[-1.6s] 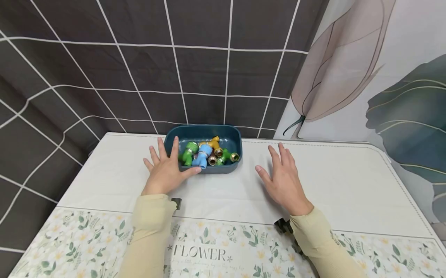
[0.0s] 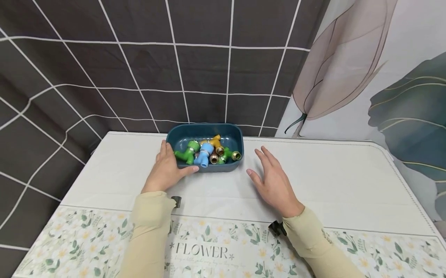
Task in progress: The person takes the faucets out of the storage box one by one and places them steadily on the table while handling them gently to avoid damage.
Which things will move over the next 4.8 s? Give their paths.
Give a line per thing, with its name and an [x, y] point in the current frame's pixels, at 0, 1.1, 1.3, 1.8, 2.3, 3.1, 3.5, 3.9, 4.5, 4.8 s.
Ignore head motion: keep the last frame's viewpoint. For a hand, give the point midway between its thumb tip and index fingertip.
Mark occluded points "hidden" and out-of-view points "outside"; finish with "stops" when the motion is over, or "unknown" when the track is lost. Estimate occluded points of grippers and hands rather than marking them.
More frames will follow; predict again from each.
right hand: [255, 160] [234, 155] [233, 155] [232, 155] [232, 155] [234, 155] [235, 153] [238, 153] [242, 149] [242, 147]

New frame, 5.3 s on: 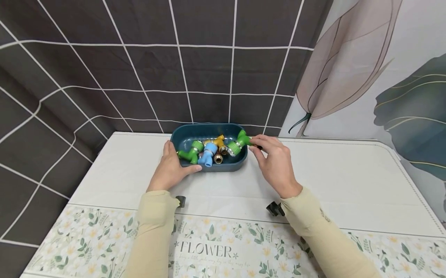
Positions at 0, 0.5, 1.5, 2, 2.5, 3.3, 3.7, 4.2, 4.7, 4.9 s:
green faucet: [240, 144] [247, 143] [261, 143] [264, 145] [263, 149] [263, 151] stops
right hand: [252, 144] [260, 145] [274, 146] [276, 149] [273, 151] [270, 154] [266, 158] [268, 164] [267, 167] [266, 168]

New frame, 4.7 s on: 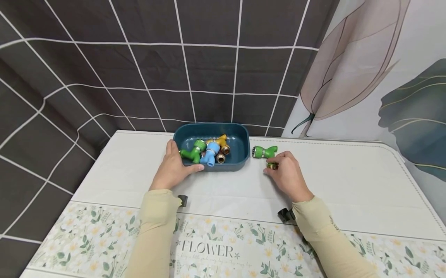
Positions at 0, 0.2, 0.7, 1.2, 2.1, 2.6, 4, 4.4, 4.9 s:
right hand: [270, 168] [269, 169] [269, 171] [269, 171] [268, 165] [262, 162] [233, 162] [225, 163] [218, 163]

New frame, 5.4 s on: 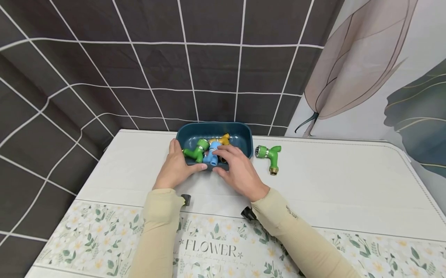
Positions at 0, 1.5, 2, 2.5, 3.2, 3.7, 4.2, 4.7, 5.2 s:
light blue faucet: [212, 154] [213, 153] [212, 152] [213, 150] [216, 149] [219, 148] [223, 147] [228, 146] [235, 145]
right hand: [215, 162] [212, 161] [215, 158] [217, 156] [221, 153] [226, 153] [230, 152] [235, 152] [244, 151]

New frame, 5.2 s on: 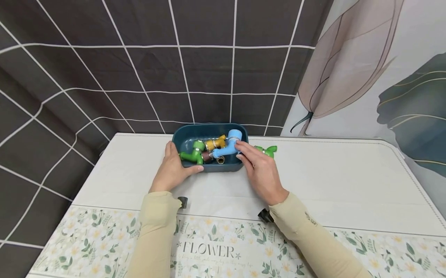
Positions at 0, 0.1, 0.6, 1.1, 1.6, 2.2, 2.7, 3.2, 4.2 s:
light blue faucet: [230, 146] [231, 146] [240, 145] [250, 145] [262, 145] [276, 144] [288, 144] [296, 144] [301, 148]
right hand: [239, 152] [240, 151] [249, 152] [259, 152] [272, 152] [286, 151] [296, 148] [306, 146] [309, 148]

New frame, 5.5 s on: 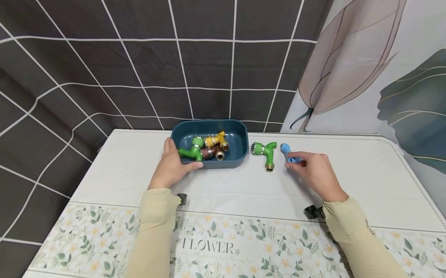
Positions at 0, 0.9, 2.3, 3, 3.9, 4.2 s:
right hand: [291, 162] [286, 169] [284, 170] [285, 165] [277, 158] [273, 157]

